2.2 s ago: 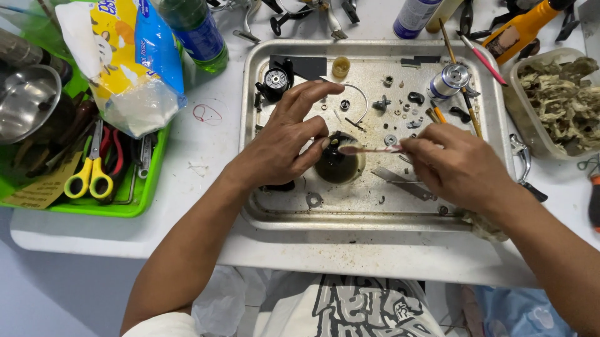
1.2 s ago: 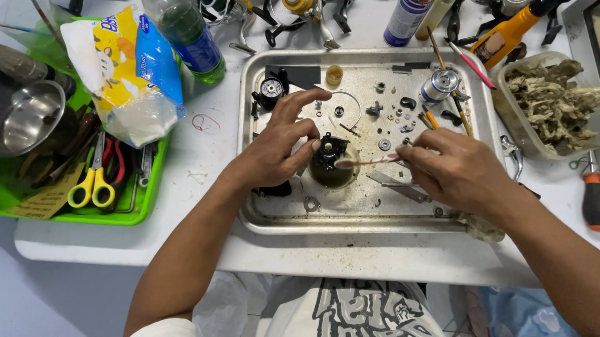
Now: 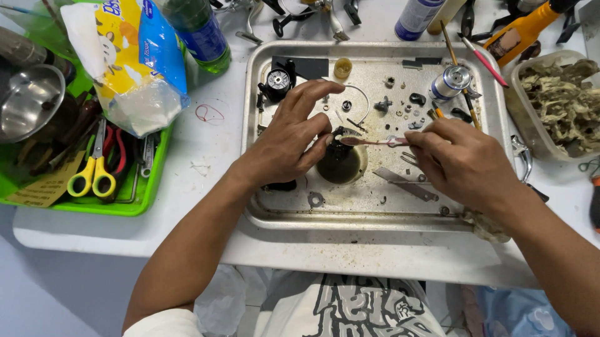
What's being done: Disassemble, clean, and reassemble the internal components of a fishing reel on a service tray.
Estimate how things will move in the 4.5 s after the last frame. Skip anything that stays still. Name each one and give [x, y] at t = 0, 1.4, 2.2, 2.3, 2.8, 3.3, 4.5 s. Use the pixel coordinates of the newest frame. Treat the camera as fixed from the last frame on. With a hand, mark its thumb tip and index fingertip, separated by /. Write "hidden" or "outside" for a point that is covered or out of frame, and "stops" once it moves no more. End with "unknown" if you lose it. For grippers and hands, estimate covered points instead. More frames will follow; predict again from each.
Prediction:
pink and white toothbrush: [386, 142] [388, 154] [386, 156] [387, 156] [386, 156] [389, 154] [379, 156]
black reel side cover: [338, 147] [308, 110] [288, 143] [290, 145] [294, 148] stops
black reel rotor: [277, 81] [277, 81] [277, 81] [277, 81] [279, 82] [301, 87] [322, 139]
left hand: [332, 140]/[322, 138] [296, 106]/[290, 114] [286, 136]/[278, 135] [286, 137]/[278, 137] [284, 97]/[263, 67] [298, 102]/[297, 69] [310, 152]/[325, 120]
right hand: [408, 158]/[405, 147] [415, 158]/[411, 145] [407, 169]/[401, 157] [408, 169]/[400, 157] [408, 167]/[400, 157] [411, 168]/[404, 153] [405, 171]/[398, 159]

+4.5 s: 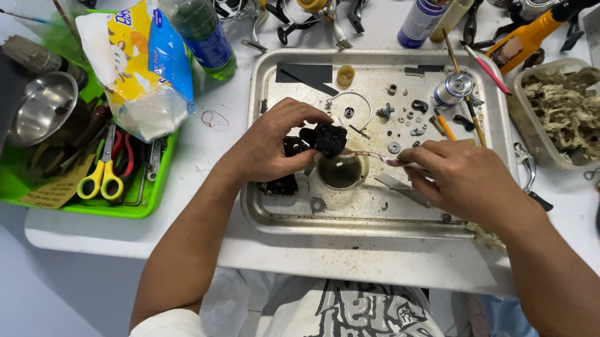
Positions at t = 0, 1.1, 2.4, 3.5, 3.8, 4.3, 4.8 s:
pink and white toothbrush: [382, 158] [396, 142] [388, 133] [367, 108] [355, 113] [382, 162] [389, 155]
black reel rotor: [326, 139] [317, 108] [333, 123] [341, 148] [345, 152] [307, 144] [323, 156]
left hand: [315, 153]/[329, 122] [307, 105]/[310, 107] [336, 141]/[332, 106] [350, 165]/[334, 114] [350, 172]/[360, 131] [319, 166]/[316, 127] [328, 183]/[322, 142]
right hand: [409, 173]/[402, 161] [421, 164]/[412, 148] [404, 149]/[402, 135] [353, 166]/[356, 130] [358, 165]/[354, 129] [404, 179]/[397, 167] [410, 182]/[399, 164]

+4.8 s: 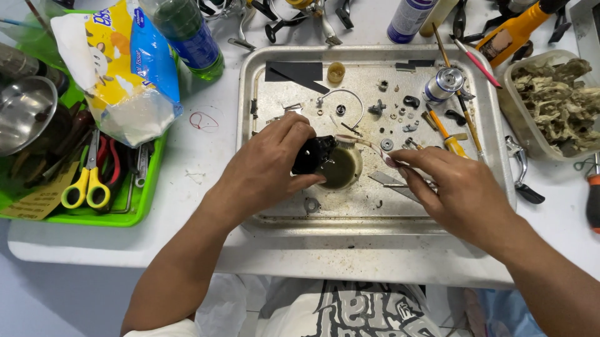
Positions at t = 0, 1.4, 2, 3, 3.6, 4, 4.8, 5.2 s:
pink and white toothbrush: [379, 151] [376, 154] [380, 158] [386, 156] [383, 153] [384, 157] [394, 147] [385, 132]
black reel rotor: [312, 154] [314, 157] [317, 163] [313, 164] [315, 164] [316, 160] [323, 137] [333, 147]
left hand: [319, 181]/[311, 140] [327, 184]/[317, 144] [324, 189]/[320, 149] [320, 187]/[319, 149] [321, 188]/[320, 153] [323, 186]/[319, 147] [326, 149]/[319, 111] [334, 140]/[323, 111]
right hand: [400, 177]/[390, 160] [396, 172]/[386, 162] [405, 169]/[391, 154] [410, 166]/[397, 152] [411, 164]/[395, 151] [405, 173]/[391, 160] [401, 173]/[398, 156] [375, 168]/[374, 152]

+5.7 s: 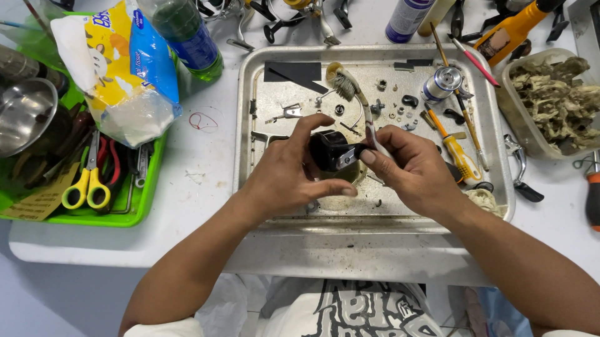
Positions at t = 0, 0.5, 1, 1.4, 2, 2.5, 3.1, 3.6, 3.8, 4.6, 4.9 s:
pink and white toothbrush: [367, 120] [400, 116] [392, 149] [383, 162] [387, 175] stops
black reel rotor: [333, 152] [320, 144] [318, 139] [324, 148] [327, 151] [330, 152] [332, 157] [333, 155] [333, 155] [335, 159] [336, 161]
small black and orange screwdriver: [452, 171] [452, 171] [452, 171] [452, 171] [452, 171] [452, 171] [437, 156] [437, 155] [412, 172] [405, 173] [400, 173]
left hand: [353, 191]/[334, 123] [330, 171]/[322, 117] [326, 161]/[317, 116] [329, 169]/[323, 124] [333, 171]/[324, 126] [333, 172]/[326, 126] [338, 177]/[331, 132] [342, 174]/[330, 132] [343, 173]/[332, 134] [348, 175]/[336, 136] [349, 173]/[337, 136]
right hand: [364, 156]/[360, 157] [409, 145]/[408, 134] [405, 166]/[403, 154] [396, 173]/[394, 163] [455, 135]/[448, 148] [473, 207]/[508, 212] [436, 168]/[452, 151] [434, 170]/[440, 147] [414, 181]/[420, 161] [412, 183]/[417, 164] [405, 186]/[411, 166]

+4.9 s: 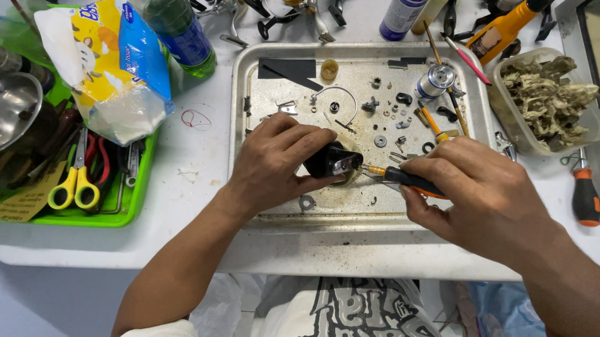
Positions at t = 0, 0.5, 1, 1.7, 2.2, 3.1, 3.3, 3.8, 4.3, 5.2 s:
black reel rotor: [331, 161] [331, 162] [333, 162] [338, 161] [334, 158] [339, 175] [338, 178] [337, 182] [338, 188] [332, 161]
small black and orange screwdriver: [408, 179] [400, 186] [395, 180] [396, 177] [440, 160] [411, 186] [405, 189] [395, 191] [407, 186] [586, 92]
left hand: [344, 173]/[333, 136] [347, 172]/[330, 139] [352, 170]/[326, 143] [362, 171]/[323, 148] [348, 176]/[327, 132] [340, 190]/[357, 146] [335, 191]/[358, 149] [332, 192]/[360, 158] [332, 195]/[363, 167] [322, 171]/[344, 138]
right hand: [401, 186]/[407, 166] [390, 197]/[391, 170] [378, 186]/[390, 165] [382, 173]/[395, 164] [430, 166]/[434, 146] [419, 195]/[409, 178] [411, 198]/[401, 181] [400, 196]/[389, 183] [409, 197]/[391, 186] [538, 100]/[579, 83]

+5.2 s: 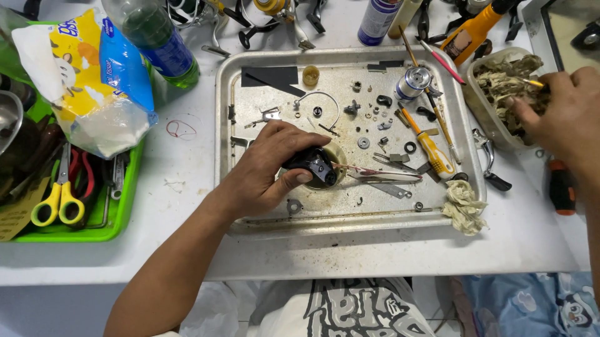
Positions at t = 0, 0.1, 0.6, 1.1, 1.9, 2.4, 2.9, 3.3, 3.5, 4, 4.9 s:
small black and orange screwdriver: [553, 89] [542, 95] [550, 104] [570, 100] [564, 95] [568, 89] [571, 83] [565, 85] [560, 87] [545, 92] [385, 171]
right hand: [512, 98]/[548, 81] [505, 101]/[542, 90] [503, 108]/[553, 115] [517, 116]/[562, 103] [547, 92]/[561, 90] [524, 97]/[541, 106] [568, 81]/[575, 91] [534, 100]/[557, 99] [529, 99]/[555, 103] [528, 104]/[530, 78] [380, 183]/[374, 162]

